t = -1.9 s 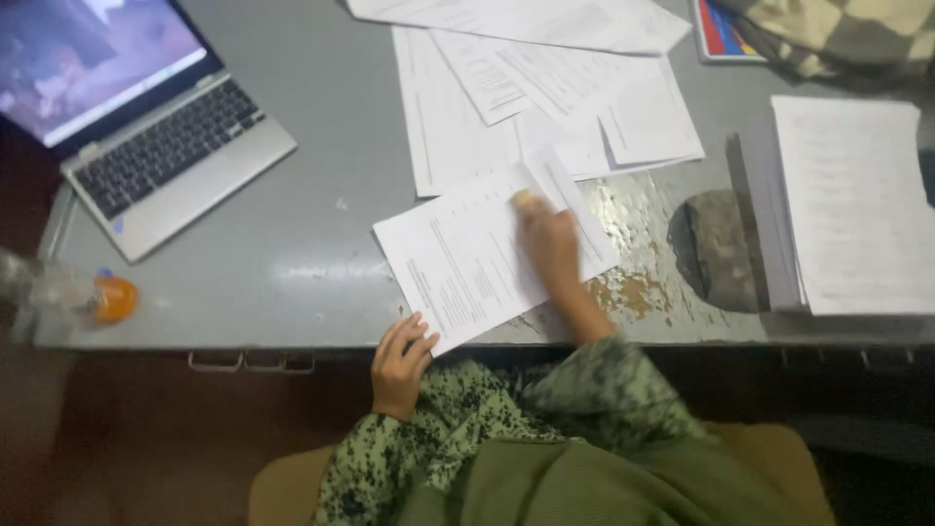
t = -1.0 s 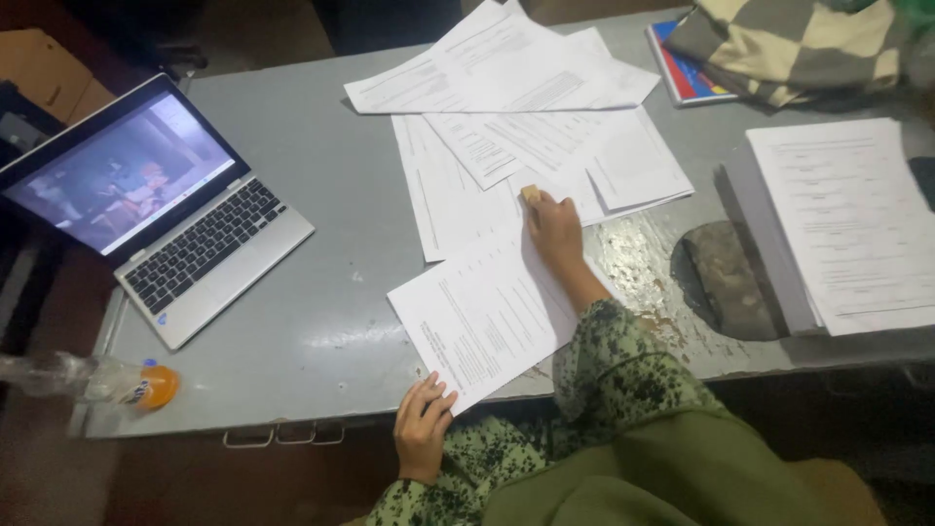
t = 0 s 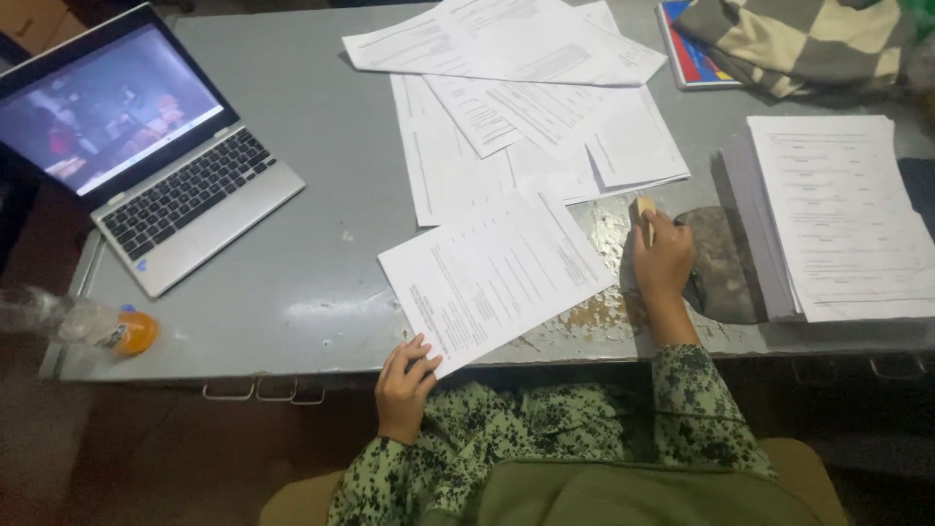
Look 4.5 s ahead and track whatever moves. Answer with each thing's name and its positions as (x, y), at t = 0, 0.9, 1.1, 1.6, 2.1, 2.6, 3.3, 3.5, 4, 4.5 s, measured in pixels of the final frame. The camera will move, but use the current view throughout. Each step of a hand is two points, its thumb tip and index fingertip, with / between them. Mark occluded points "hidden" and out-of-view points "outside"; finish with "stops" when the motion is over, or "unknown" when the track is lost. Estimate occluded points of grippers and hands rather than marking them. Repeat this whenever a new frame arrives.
folded set of printed sheets: (497, 279) (485, 282) (489, 283) (495, 298) (509, 352) (510, 352) (508, 356) (504, 342) (499, 270) (499, 270)
left hand: (437, 368)/(435, 360) (430, 356)/(393, 324) (422, 349)/(386, 313) (393, 348)/(390, 345) (432, 382)/(430, 360) (432, 380)/(429, 363) (421, 382)/(420, 365) (420, 370)/(415, 344) (428, 342)/(401, 327) (423, 344)/(390, 321)
right hand: (640, 230)/(646, 210) (570, 315)/(585, 283) (570, 318)/(584, 289) (585, 336)/(631, 262) (591, 367)/(579, 354) (590, 369)/(580, 355) (589, 369)/(583, 355) (591, 347)/(586, 332) (567, 343)/(597, 291) (563, 347)/(592, 289)

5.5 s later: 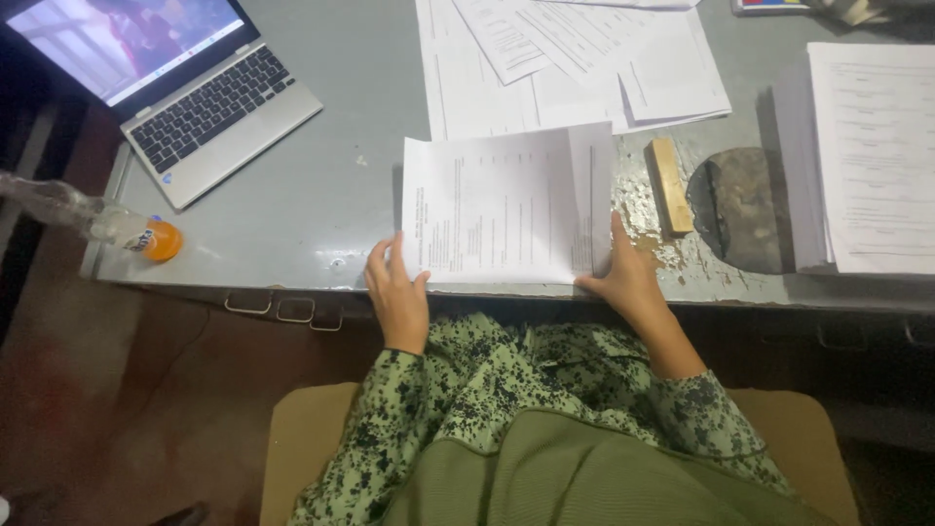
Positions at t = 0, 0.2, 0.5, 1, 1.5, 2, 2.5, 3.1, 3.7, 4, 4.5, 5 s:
folded set of printed sheets: (508, 207) (506, 209) (508, 208) (507, 208) (505, 209) (504, 215) (508, 215) (505, 216) (506, 220) (502, 219) (517, 224) (497, 227)
wooden block: (671, 186) (671, 186) (671, 186) (671, 186) (671, 186) (671, 186) (671, 186) (643, 172) (602, 305) (661, 264) hidden hidden
left hand: (425, 275)/(401, 235) (433, 277)/(441, 262) (466, 282)/(444, 264) (498, 272)/(444, 259) (517, 268)/(502, 247) (526, 279)/(504, 245) (529, 278)/(511, 243) (528, 283)/(509, 244) (526, 292)/(504, 248) (530, 289)/(509, 248) (538, 328)/(512, 257) (530, 329)/(511, 255)
right hand: (572, 287)/(612, 214) (572, 287)/(612, 214) (569, 289)/(610, 213) (569, 290)/(614, 214) (565, 288)/(614, 212) (581, 285)/(612, 216) (551, 316)/(542, 288) (645, 179)/(639, 175) (625, 315)/(594, 311) (655, 290)/(656, 251) (537, 251)/(544, 200) (551, 240)/(588, 204)

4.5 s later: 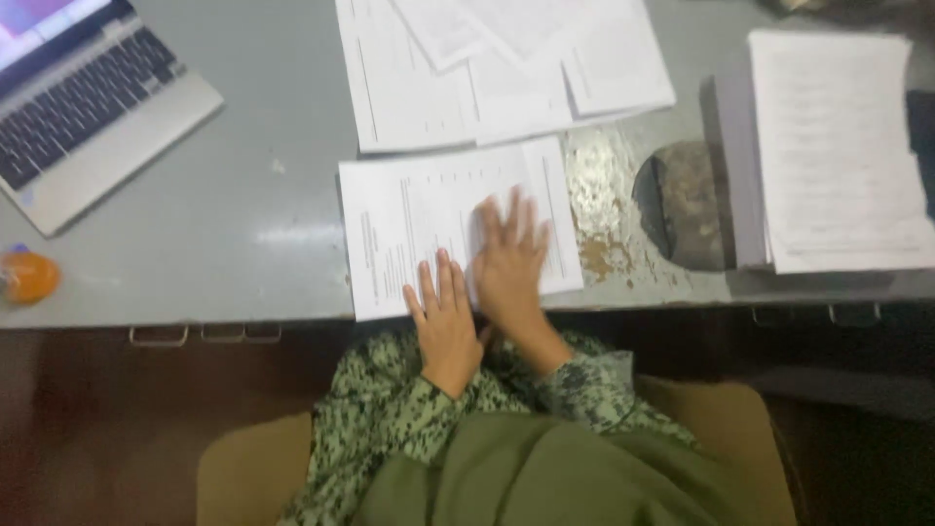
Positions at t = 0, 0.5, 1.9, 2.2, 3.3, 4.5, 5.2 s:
folded set of printed sheets: (459, 228) (438, 232) (439, 215) (437, 218) (465, 246) (430, 248) (441, 250)
wooden block: hidden hidden (638, 248) (638, 248) (572, 168) (389, 259) (393, 228)
left hand: (488, 335)/(455, 265) (479, 336)/(453, 264) (473, 283)/(430, 251) (469, 288)/(438, 245) (422, 296)/(395, 262) (400, 320)/(387, 293) (403, 319)/(399, 298)
right hand: (481, 256)/(486, 202) (496, 243)/(533, 203) (557, 286)/(570, 240) (582, 251)/(600, 222) (560, 166)/(560, 145) (361, 269)/(355, 255) (381, 236)/(360, 216)

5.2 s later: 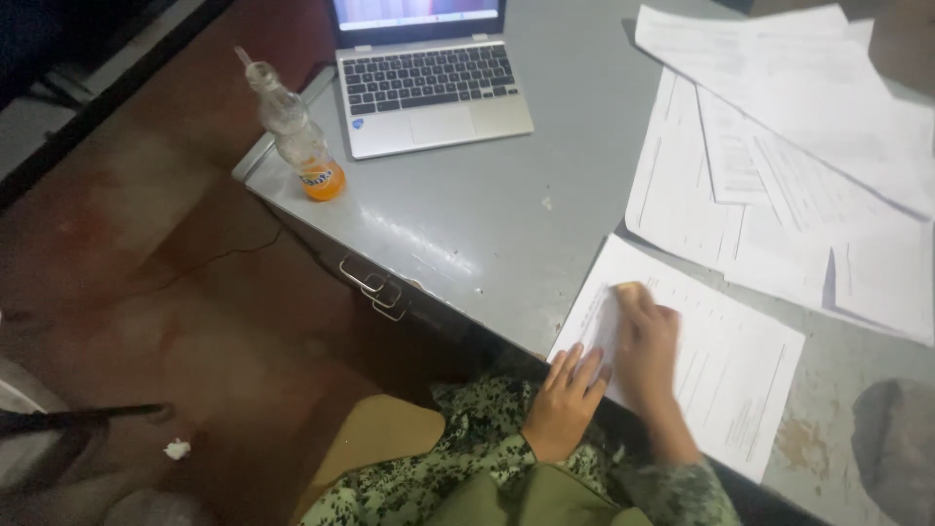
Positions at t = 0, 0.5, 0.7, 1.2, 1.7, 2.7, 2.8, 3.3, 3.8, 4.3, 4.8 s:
folded set of printed sheets: (678, 355) (679, 353) (683, 358) (678, 351) (665, 354) outside outside outside outside outside outside
wooden block: (637, 310) (709, 337) (624, 323) (737, 380) (871, 423) (859, 443) stops
left hand: (599, 390)/(607, 371) (581, 386)/(606, 365) (576, 378)/(586, 362) (593, 394)/(604, 358) (589, 398)/(601, 353) (579, 384)/(574, 353) (602, 389)/(598, 358) (656, 420)/(668, 392) (653, 424)/(662, 401) (665, 429)/(671, 408) (674, 426)/(674, 405)
right hand: (630, 312)/(616, 284) (704, 322)/(700, 329) (597, 343)/(614, 307) (732, 385)/(748, 355) (901, 430)/(903, 431) outside outside outside outside outside outside

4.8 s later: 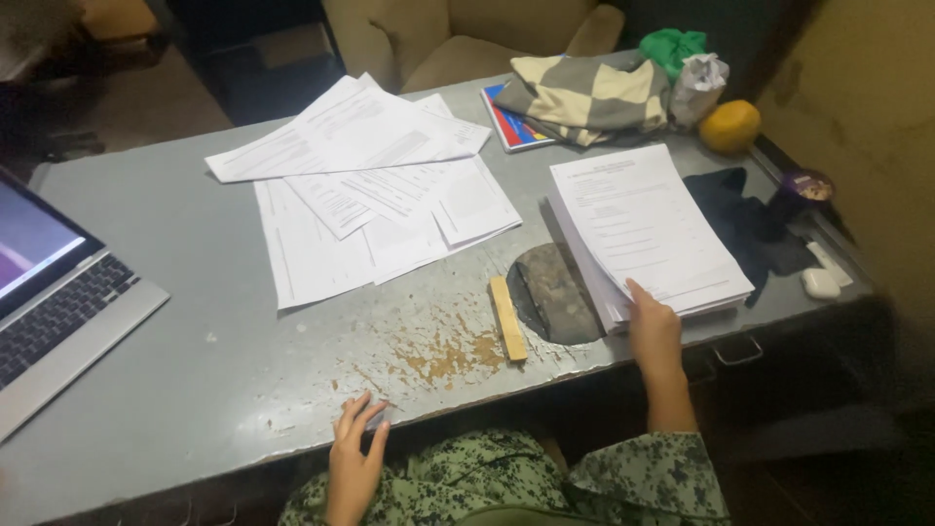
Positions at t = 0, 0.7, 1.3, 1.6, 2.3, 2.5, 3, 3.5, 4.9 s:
folded set of printed sheets: (649, 231) (369, 382) (409, 441) (415, 380) (395, 354) (381, 352) (370, 378) (377, 359) (375, 365)
wooden block: (507, 319) (507, 319) (507, 319) (507, 319) (507, 319) (507, 319) (474, 316) (347, 395) (272, 374)
left hand: (387, 422)/(389, 405) (201, 460)/(298, 415) (328, 491)/(329, 472) (291, 470)/(291, 442) (303, 418)/(289, 398) (309, 433)/(303, 421) (340, 455)/(336, 449) (334, 445)/(333, 461) (335, 473)/(349, 499)
right hand: (639, 306)/(628, 280) (484, 426)/(444, 434) (525, 390)/(547, 421) (499, 397)/(524, 403) (468, 341)/(475, 311) (462, 338)/(469, 319) (471, 327)/(475, 309) (354, 406)/(325, 378) (235, 399)/(228, 392)

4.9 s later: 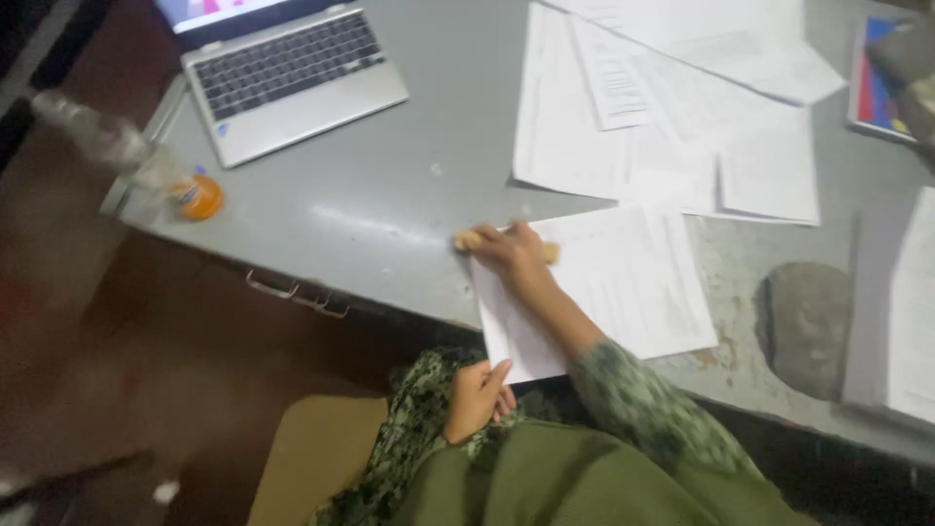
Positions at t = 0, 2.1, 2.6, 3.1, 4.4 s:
folded set of printed sheets: (593, 292) (577, 365) (675, 318) outside outside
wooden block: (507, 247) (758, 326) stops
right hand: (465, 251)/(458, 240) (662, 401)/(639, 384) (806, 404)/(789, 380) outside (917, 383)/outside

